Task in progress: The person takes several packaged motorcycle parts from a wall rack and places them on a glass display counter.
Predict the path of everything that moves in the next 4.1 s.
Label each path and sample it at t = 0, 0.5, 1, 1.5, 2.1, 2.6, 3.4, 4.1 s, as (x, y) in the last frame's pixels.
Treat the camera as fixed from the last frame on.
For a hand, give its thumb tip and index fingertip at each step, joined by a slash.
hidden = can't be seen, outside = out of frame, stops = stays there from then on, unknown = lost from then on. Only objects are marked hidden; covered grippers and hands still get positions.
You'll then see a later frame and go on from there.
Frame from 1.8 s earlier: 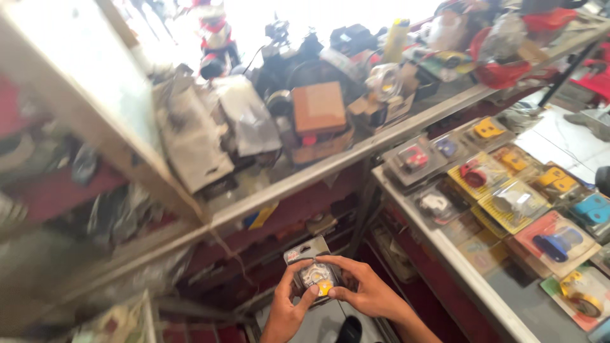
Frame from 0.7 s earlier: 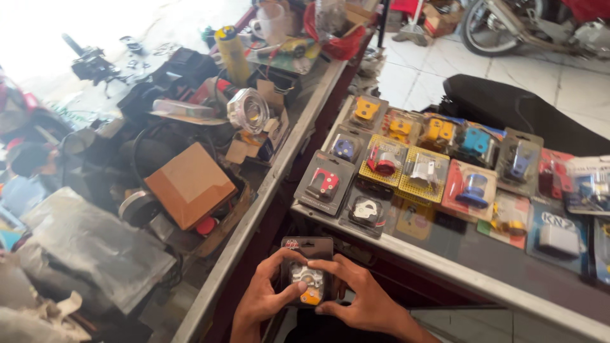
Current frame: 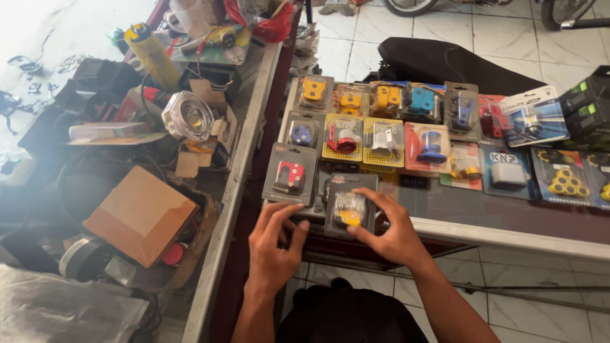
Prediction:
grey blister pack with yellow and silver part: (350, 207) (344, 191) (342, 190) (340, 189) (336, 190) (335, 188) (336, 192) (337, 194)
left hand: (305, 221)/(300, 205) (304, 198)/(299, 179) (306, 199)/(301, 182) (307, 201)/(303, 184) (306, 207)/(302, 190) (326, 222)/(327, 215) (304, 186)/(301, 175) (308, 188)/(300, 171)
right hand: (349, 233)/(355, 192) (343, 214)/(350, 177) (342, 212)/(350, 174) (338, 210)/(349, 171) (335, 214)/(353, 168) (345, 215)/(360, 181) (338, 211)/(338, 185) (339, 211)/(339, 184)

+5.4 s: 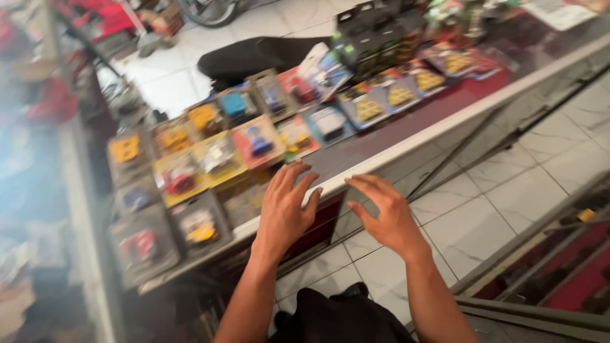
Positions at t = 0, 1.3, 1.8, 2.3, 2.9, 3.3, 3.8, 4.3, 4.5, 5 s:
left hand: (319, 191)/(316, 176) outside outside outside outside outside outside outside outside outside
right hand: (347, 204)/(346, 179) outside outside outside outside outside outside outside outside outside

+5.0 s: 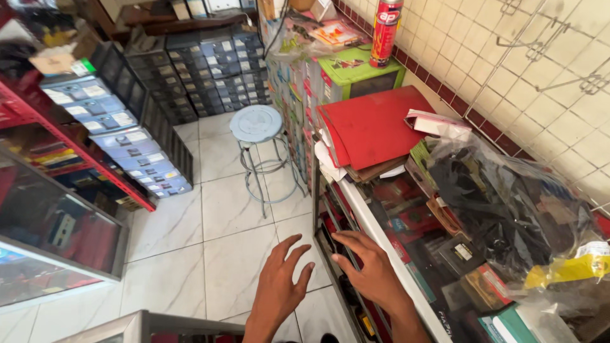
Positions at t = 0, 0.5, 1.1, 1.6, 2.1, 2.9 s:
left hand: (312, 266)/(308, 246) (297, 196)/(296, 178) (267, 151)/(270, 138) (274, 115)/(278, 101) (314, 78)/(320, 65) (340, 13)/(347, 1)
right hand: (335, 256)/(334, 234) (319, 192)/(322, 176) (287, 140)/(294, 129) (301, 104)/(310, 93) (339, 85)/(350, 70) (361, 27)/(374, 6)

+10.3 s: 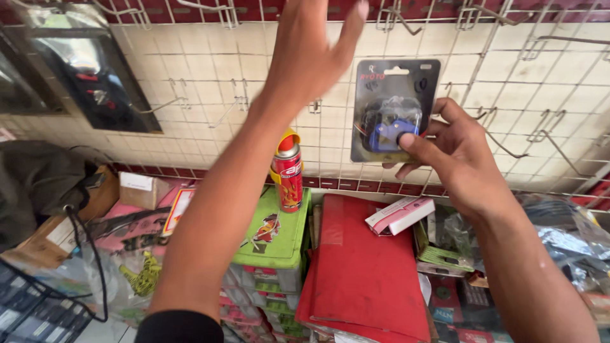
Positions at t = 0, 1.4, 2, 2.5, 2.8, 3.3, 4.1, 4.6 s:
grey blister pack with blue part: (394, 112) (292, 338) outside outside outside hidden hidden hidden
left hand: (358, 28)/outside outside/(242, 341) outside outside unknown
right hand: (404, 136)/(407, 110) (317, 335)/(301, 291) outside outside outside outside unknown

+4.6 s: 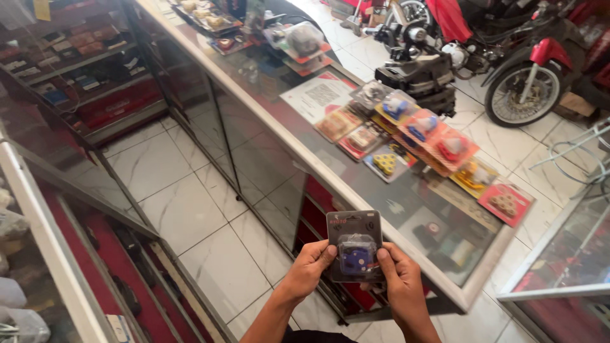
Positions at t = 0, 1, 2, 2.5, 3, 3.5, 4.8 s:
grey blister pack with blue part: (356, 247) (198, 178) (159, 115) (97, 91) (87, 81) (87, 33) outside
left hand: (334, 245)/(350, 252) (179, 185)/(202, 191) (148, 125)/(156, 128) (80, 97)/(93, 105) (72, 83)/(84, 91) (74, 33)/(87, 44) outside/(33, 2)
right hand: (381, 250)/(365, 249) (216, 169)/(215, 185) (173, 110)/(172, 122) (112, 87)/(110, 98) (103, 77)/(102, 85) (100, 29)/(96, 36) outside

